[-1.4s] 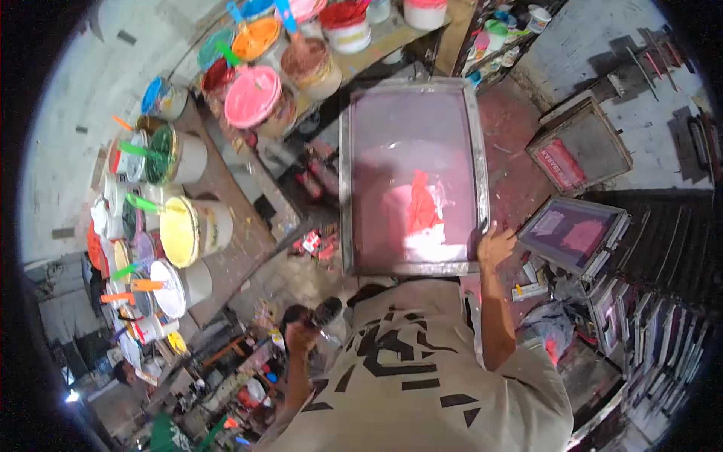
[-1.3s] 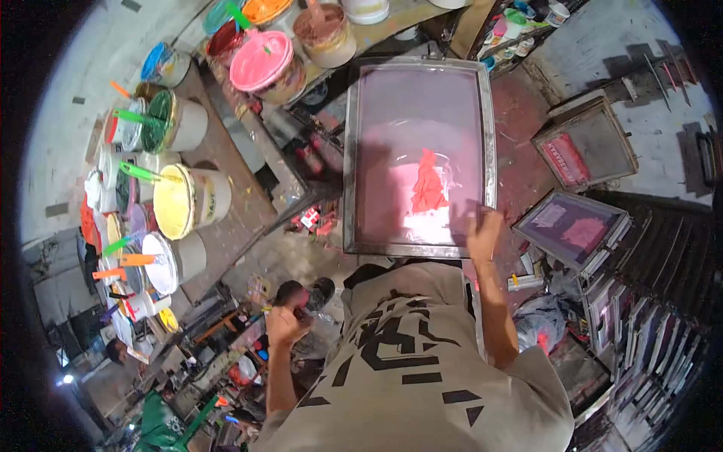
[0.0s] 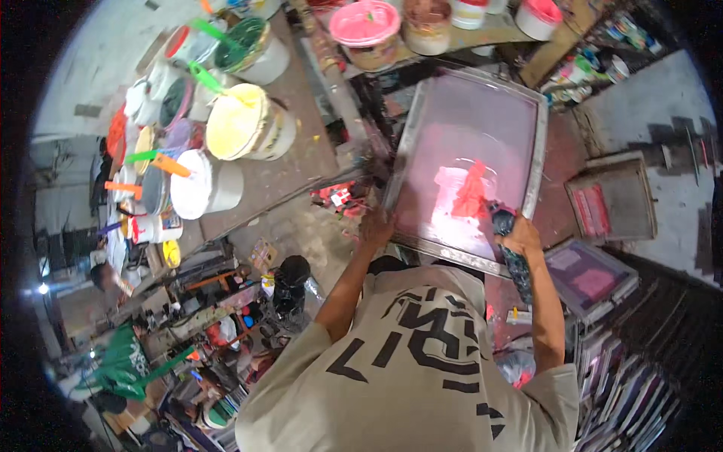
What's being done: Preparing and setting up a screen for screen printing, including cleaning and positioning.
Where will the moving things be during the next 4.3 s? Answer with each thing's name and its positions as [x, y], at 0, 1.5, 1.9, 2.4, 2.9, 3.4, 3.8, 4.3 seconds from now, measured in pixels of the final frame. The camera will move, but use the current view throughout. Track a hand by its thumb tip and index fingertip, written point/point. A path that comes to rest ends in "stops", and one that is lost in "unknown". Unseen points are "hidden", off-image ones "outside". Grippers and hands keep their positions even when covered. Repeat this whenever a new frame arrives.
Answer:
large plastic bottle with black base and red strap: [512, 249] [506, 230] [530, 232] [499, 241] [524, 269] [305, 112] [220, 116] [250, 137]
left hand: [392, 213]/[384, 209] [398, 206]/[387, 200] [404, 203]/[389, 190] [393, 208]/[392, 193] [399, 197]/[386, 196] [397, 195]/[384, 189] [395, 199]/[383, 188] [386, 213]/[378, 199]
right hand: [497, 239]/[517, 214] [490, 232]/[496, 217] [513, 231]/[521, 221] [486, 252]/[497, 228] [514, 266]/[535, 235] [287, 142]/[316, 49] [195, 156]/[226, 69] [377, 192]/[393, 157]

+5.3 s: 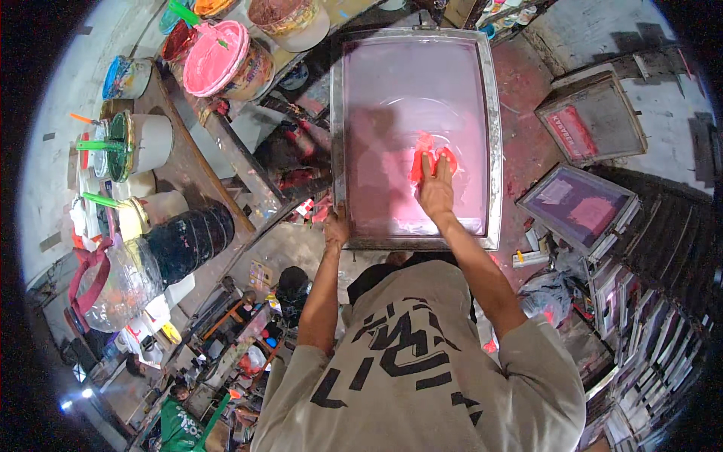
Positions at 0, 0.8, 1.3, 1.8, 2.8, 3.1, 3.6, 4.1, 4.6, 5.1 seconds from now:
red-stained rag: [432, 162] [426, 187] [390, 214] [396, 208] [438, 220] [454, 163] [449, 200] [463, 164] [422, 151] [379, 177]
right hand: [421, 180]/[427, 154] [427, 201]/[419, 187] [403, 221]/[390, 205] [409, 221]/[395, 211] [445, 218]/[432, 210] [464, 179]/[455, 167] [463, 200]/[460, 186] [464, 173]/[468, 153] [431, 160]/[429, 155] [398, 185]/[390, 169]

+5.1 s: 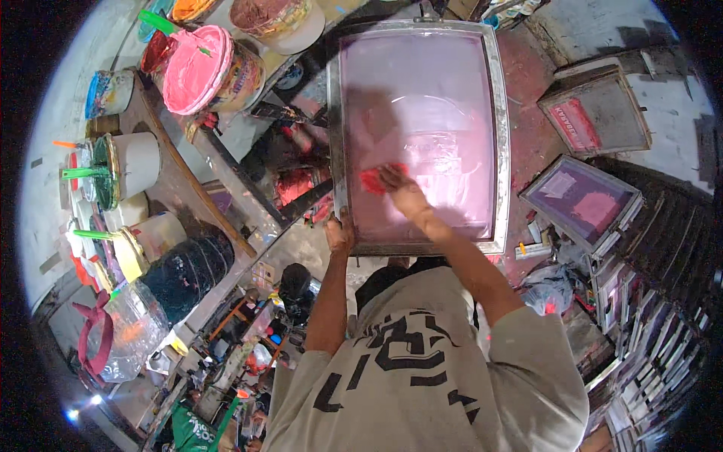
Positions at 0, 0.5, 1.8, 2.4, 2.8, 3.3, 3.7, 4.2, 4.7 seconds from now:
red-stained rag: [381, 179] [432, 183] [412, 215] [388, 222] [417, 224] [456, 227] [461, 201] [457, 190] [462, 224]
right hand: [400, 186]/[392, 168] [426, 200]/[422, 182] [420, 208]/[407, 198] [406, 214]/[392, 209] [426, 222]/[414, 214] [456, 234]/[448, 222] [466, 208]/[463, 200] [447, 216]/[448, 199] [465, 237]/[451, 229]

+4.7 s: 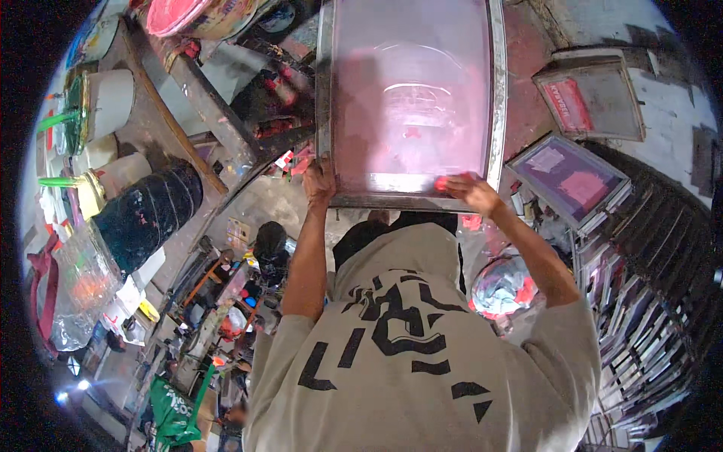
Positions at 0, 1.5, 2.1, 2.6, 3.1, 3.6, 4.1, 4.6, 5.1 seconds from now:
red-stained rag: [450, 182] [457, 176] [493, 163] [456, 163] [440, 144] [413, 114] [391, 125] [432, 167] [480, 177]
left hand: [325, 156]/[322, 164] [322, 157]/[320, 172] [329, 157]/[313, 147] [455, 150]/[455, 149] [441, 124]/[446, 122] [406, 104]/[411, 104] [358, 94]/[373, 85] [412, 144]/[409, 121] [460, 189]/[460, 179]
right hand: [452, 195]/[437, 186] [462, 180]/[458, 174] [503, 172]/[498, 156] [483, 156]/[484, 152] [439, 173]/[448, 148] [421, 143]/[426, 133] [485, 161]/[478, 156] [514, 171]/[507, 170] [514, 162]/[508, 157]

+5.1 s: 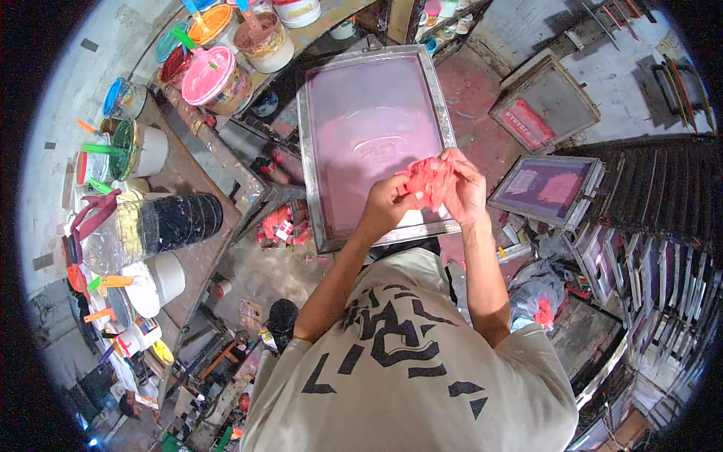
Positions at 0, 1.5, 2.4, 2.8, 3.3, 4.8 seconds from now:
metal-framed pink printing screen: [378, 147] [378, 147] [378, 147] [380, 146] [386, 159] [431, 210]
red-stained rag: [432, 183] [417, 187] [411, 205] [469, 196] hidden [441, 246]
left hand: [420, 199]/[419, 192] [395, 185]/[394, 174] [408, 206]/[402, 189] [342, 200]/[332, 195] [321, 215]/[313, 220] [418, 200]/[412, 193]
right hand: [452, 161]/[445, 158] [421, 199]/[419, 179] [412, 211]/[409, 194] [470, 196]/[469, 192] [471, 191]/[465, 202] [439, 251]/[444, 242]

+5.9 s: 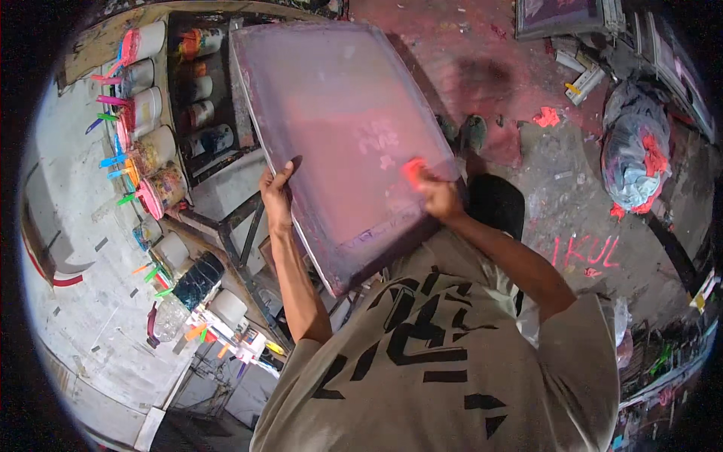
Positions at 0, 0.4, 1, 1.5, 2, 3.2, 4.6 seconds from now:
metal-framed pink printing screen: [345, 147] [346, 145] [349, 142] [352, 142] [353, 141] [350, 144] [357, 125]
red-stained rag: [416, 173] [389, 190] [407, 139] [427, 159] [431, 175] [398, 153] [407, 143]
left hand: [289, 162]/[293, 155] [290, 162]/[294, 155] [299, 159]/[299, 147] [304, 155]/[304, 148] [302, 147]/[305, 139] [309, 161]/[311, 153] [317, 145]/[318, 130]
right hand: [420, 205]/[402, 188] [414, 196]/[401, 190] [414, 168]/[400, 156] [423, 189]/[410, 178] [425, 205]/[415, 186] [410, 165]/[396, 160] [413, 151]/[406, 144]

